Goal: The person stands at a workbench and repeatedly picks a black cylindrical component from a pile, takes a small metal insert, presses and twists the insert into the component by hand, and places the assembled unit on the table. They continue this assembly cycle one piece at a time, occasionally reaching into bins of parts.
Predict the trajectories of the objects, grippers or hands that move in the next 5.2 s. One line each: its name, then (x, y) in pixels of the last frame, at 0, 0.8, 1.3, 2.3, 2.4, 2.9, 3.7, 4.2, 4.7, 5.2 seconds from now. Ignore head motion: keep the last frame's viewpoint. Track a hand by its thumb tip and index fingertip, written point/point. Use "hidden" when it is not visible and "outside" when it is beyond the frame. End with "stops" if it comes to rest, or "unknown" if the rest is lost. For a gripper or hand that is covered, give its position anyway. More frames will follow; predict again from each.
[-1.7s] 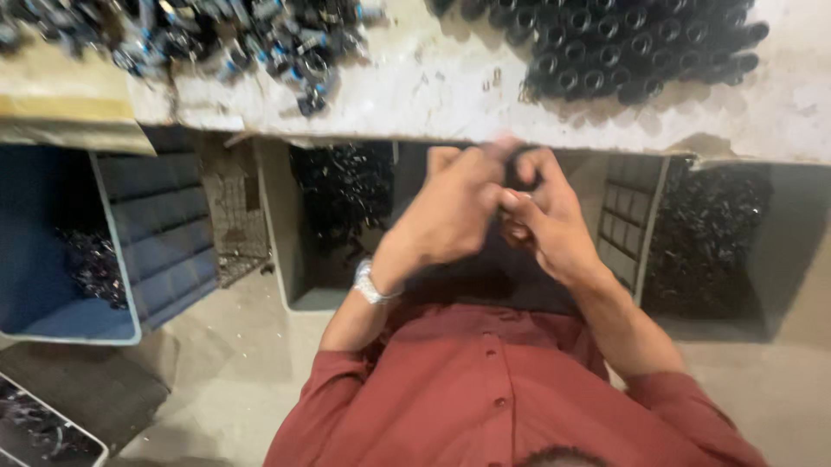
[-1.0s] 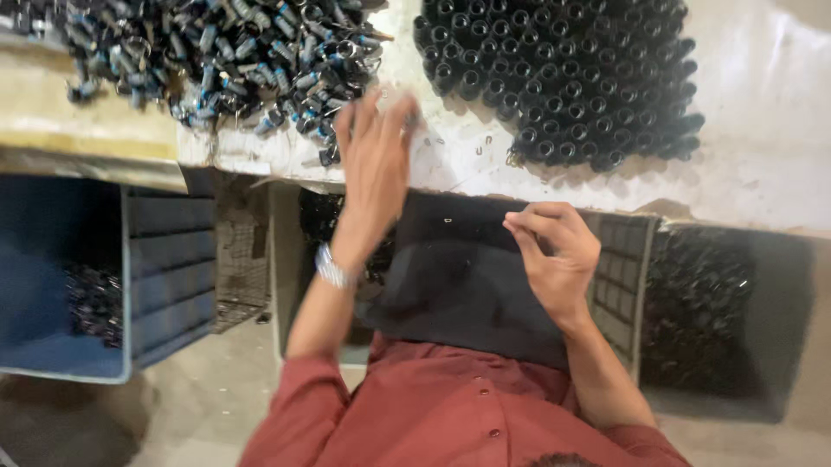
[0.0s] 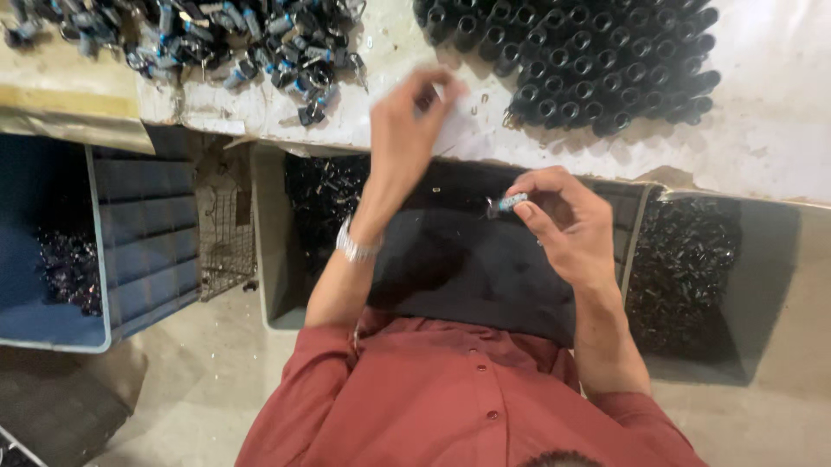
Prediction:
grey and blue lock cylinder with keys: hidden hidden hidden (494, 177) (499, 180) (513, 183) (503, 197) (358, 200) hidden hidden
black cylindrical housing: hidden hidden hidden hidden hidden hidden (475, 188) (323, 202) hidden hidden
grey and blue lock cylinder with keys: (312, 110) (312, 110) (312, 110) (312, 110) (312, 110) (312, 110) (312, 110) (312, 110) (359, 114) (499, 180)
left hand: (457, 92)/(451, 77) (478, 222)/(503, 202) (358, 148)/(355, 116) (482, 197)/(482, 176) (482, 198)/(485, 176) (487, 195)/(470, 160) (479, 193)/(465, 180) (329, 201)/(330, 173) (374, 130)/(367, 107) (496, 194)/(489, 178)
right hand: (521, 205)/(522, 191) (496, 211)/(486, 202) (451, 176)/(463, 120) (505, 185)/(514, 182) (507, 186)/(514, 185) (527, 176)/(525, 170) (522, 205)/(524, 196) (455, 179)/(483, 129) (484, 191)/(482, 182) (520, 193)/(518, 177)

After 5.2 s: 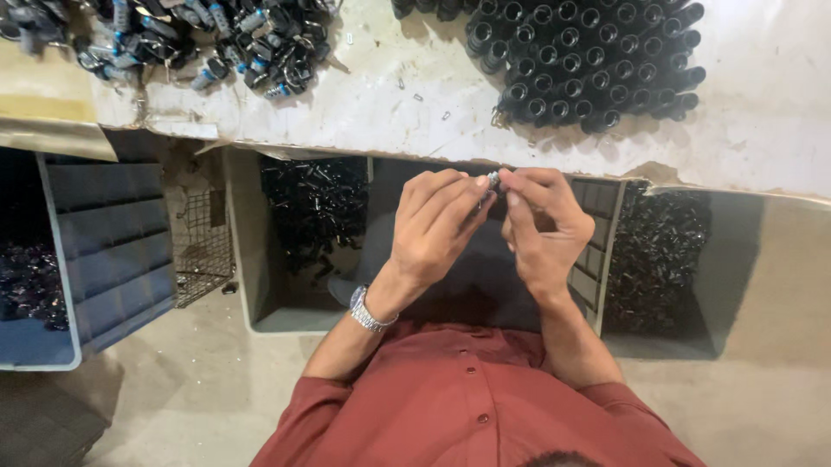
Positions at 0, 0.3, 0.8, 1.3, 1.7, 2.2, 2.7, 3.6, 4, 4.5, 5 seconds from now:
grey and blue lock cylinder with keys: (492, 182) (497, 188) (504, 191) (536, 189) (570, 193) (524, 184) (495, 220) hidden hidden hidden hidden
black cylindrical housing: hidden hidden hidden hidden (470, 51) (480, 185) (493, 194) hidden hidden hidden hidden
grey and blue lock cylinder with keys: hidden hidden hidden hidden hidden hidden hidden hidden (358, 135) (475, 206) (502, 212)
left hand: (488, 195)/(482, 180) (480, 207)/(487, 188) (483, 209)/(493, 190) (513, 233)/(500, 219) (474, 54)/(466, 24) (480, 197)/(471, 171) (472, 207)/(488, 195) (326, 128)/(343, 79) (369, 149)/(357, 129) (463, 206)/(476, 200) (472, 197)/(478, 200)
right hand: (511, 192)/(509, 177) (506, 189)/(515, 187) (509, 193)/(519, 194) (540, 188)/(550, 173) (581, 204)/(560, 162) (526, 199)/(518, 186) (481, 221)/(489, 203) (522, 192)/(520, 180) (511, 196)/(518, 190) (488, 204)/(499, 197) (511, 213)/(510, 199)

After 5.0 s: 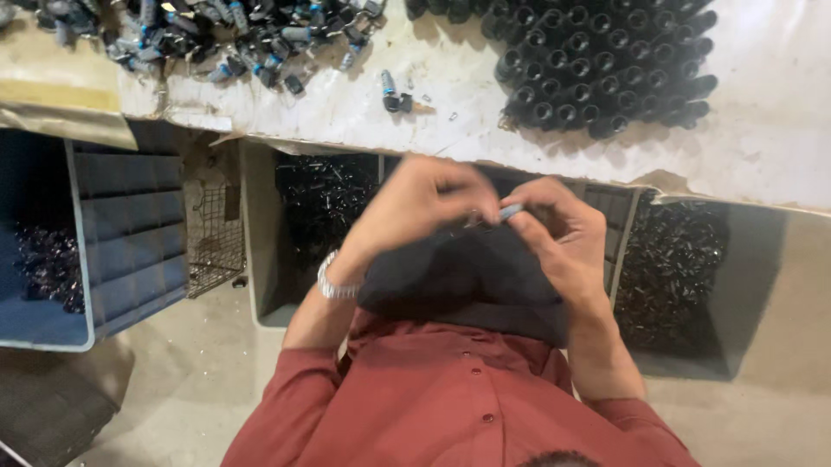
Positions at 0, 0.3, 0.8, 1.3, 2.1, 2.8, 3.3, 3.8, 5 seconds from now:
grey and blue lock cylinder with keys: (506, 211) (568, 210) (505, 210) hidden hidden hidden hidden hidden hidden
black cylindrical housing: hidden (499, 66) (488, 198) hidden hidden hidden hidden hidden hidden
grey and blue lock cylinder with keys: (392, 95) (392, 95) (392, 95) (392, 95) (440, 168) (496, 189) (574, 200) (541, 200) hidden
black cylindrical housing: hidden hidden hidden hidden hidden hidden (519, 95) (512, 186) hidden
left hand: (477, 195)/(483, 199) (503, 79)/(499, 46) (488, 210)/(502, 188) (322, 189)/(332, 172) (453, 180)/(441, 151) (477, 206)/(484, 186) (518, 122)/(518, 84) (497, 199)/(528, 156) (327, 203)/(345, 181)
right hand: (515, 212)/(515, 199) (581, 205)/(568, 187) (509, 218)/(511, 211) (490, 183)/(516, 144) (544, 168)/(553, 162) (504, 196)/(511, 191) (589, 201)/(581, 188) (547, 202)/(550, 194) (523, 194)/(531, 167)

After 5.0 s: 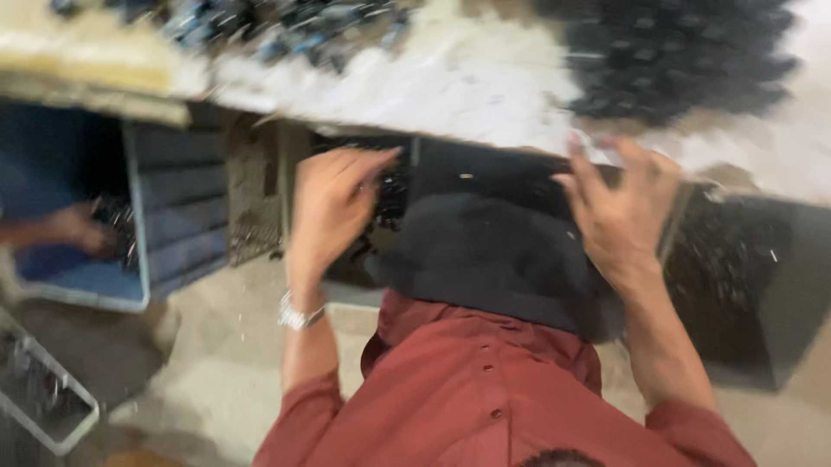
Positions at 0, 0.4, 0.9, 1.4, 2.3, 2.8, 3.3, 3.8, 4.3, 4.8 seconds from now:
grey and blue lock cylinder with keys: hidden (399, 47) (512, 186) (544, 194) (549, 201) (548, 222) hidden hidden hidden hidden
black cylindrical housing: (587, 60) (587, 60) (587, 60) (587, 60) (525, 187) (534, 200) hidden hidden hidden hidden
grey and blue lock cylinder with keys: hidden hidden hidden hidden hidden hidden hidden (387, 87) (444, 70) (525, 157)
left hand: (365, 183)/(383, 162) (402, 63)/(389, 48) (496, 176)/(509, 182) (533, 193)/(520, 192) (523, 197)/(533, 164) (511, 219)/(554, 169) (384, 160)/(394, 140) (389, 105)/(384, 93) (460, 86)/(450, 56) (491, 187)/(498, 162)
right hand: (566, 181)/(577, 153) (592, 185)/(589, 173) (527, 185)/(536, 178) (544, 198)/(547, 177) (561, 211)/(569, 201) (525, 220)/(550, 210) (522, 172)/(539, 135) (568, 165)/(569, 157) (543, 161)/(549, 161) (541, 153)/(550, 150)

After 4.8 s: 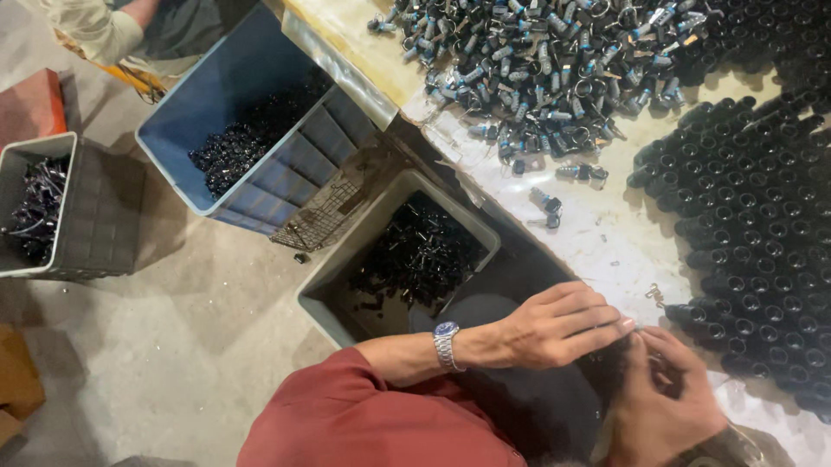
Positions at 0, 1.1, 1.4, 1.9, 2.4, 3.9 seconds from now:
grey and blue lock cylinder with keys: (635, 332) (655, 405) (601, 381) hidden hidden hidden
black cylindrical housing: hidden (636, 375) (599, 367) hidden hidden hidden
grey and blue lock cylinder with keys: (547, 205) (547, 205) (547, 205) (547, 205) (576, 290) (669, 409)
left hand: (603, 334)/(627, 319) (610, 372)/(670, 369) (581, 379)/(631, 373) (503, 251)/(525, 241) (569, 297)/(583, 286) (654, 378)/(676, 359)
right hand: (639, 339)/(647, 342) (661, 415)/(667, 412) (592, 397)/(598, 387) (607, 341)/(662, 319) (623, 364)/(634, 359) (676, 430)/(676, 413)

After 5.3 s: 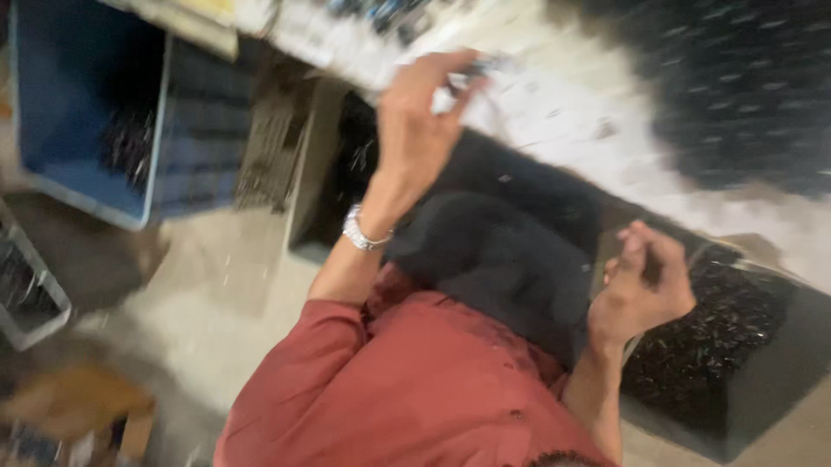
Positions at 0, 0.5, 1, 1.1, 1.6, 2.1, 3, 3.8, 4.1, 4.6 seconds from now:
grey and blue lock cylinder with keys: (475, 69) (564, 186) (562, 195) (559, 194) (593, 232) (622, 218) (481, 208) hidden hidden hidden
black cylindrical housing: hidden hidden hidden hidden hidden (587, 188) (455, 183) hidden hidden hidden
grey and blue lock cylinder with keys: hidden hidden hidden hidden hidden hidden hidden hidden (470, 25) (494, 65)
left hand: (477, 87)/(469, 61) (541, 196)/(565, 184) (534, 200)/(549, 206) (536, 205)/(549, 200) (588, 76)/(592, 35) (563, 193)/(615, 161) (451, 180)/(472, 151) (467, 49)/(476, 25) (500, 84)/(488, 66) (481, 88)/(473, 58)
right hand: (634, 235)/(632, 233) (585, 200)/(605, 201) (557, 194)/(572, 197) (555, 199)/(570, 198) (605, 239)/(605, 226) (632, 235)/(631, 225) (530, 214)/(537, 190) (596, 187)/(616, 172) (600, 183)/(609, 177) (580, 185)/(590, 183)

